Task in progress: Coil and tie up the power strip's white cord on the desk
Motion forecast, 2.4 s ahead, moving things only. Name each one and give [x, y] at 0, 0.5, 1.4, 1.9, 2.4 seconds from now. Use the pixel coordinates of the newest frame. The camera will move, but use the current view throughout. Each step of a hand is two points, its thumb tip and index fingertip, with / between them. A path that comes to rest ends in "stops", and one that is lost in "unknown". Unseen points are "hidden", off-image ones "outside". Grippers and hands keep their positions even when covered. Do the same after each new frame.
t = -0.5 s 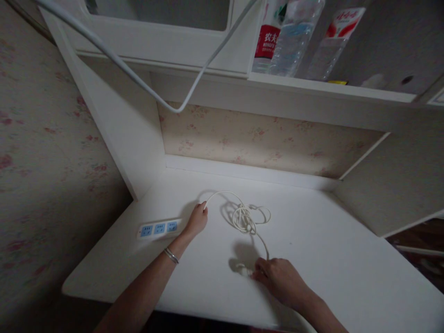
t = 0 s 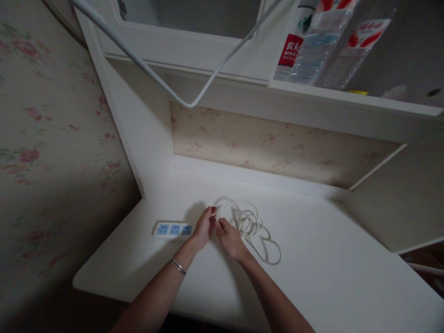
white power strip with blue sockets: [175, 229] [174, 230] [172, 229] [169, 232] [170, 222]
white power cord: [248, 224] [248, 227] [244, 228] [268, 230] [255, 225]
left hand: [213, 209]/[218, 210] [218, 211]/[220, 218] [224, 213]/[225, 226] [220, 207]/[215, 217] [193, 217]/[192, 210]
right hand: [217, 222]/[215, 229] [221, 223]/[219, 226] [246, 217]/[250, 221] [290, 225]/[291, 233] [262, 238]/[263, 244]

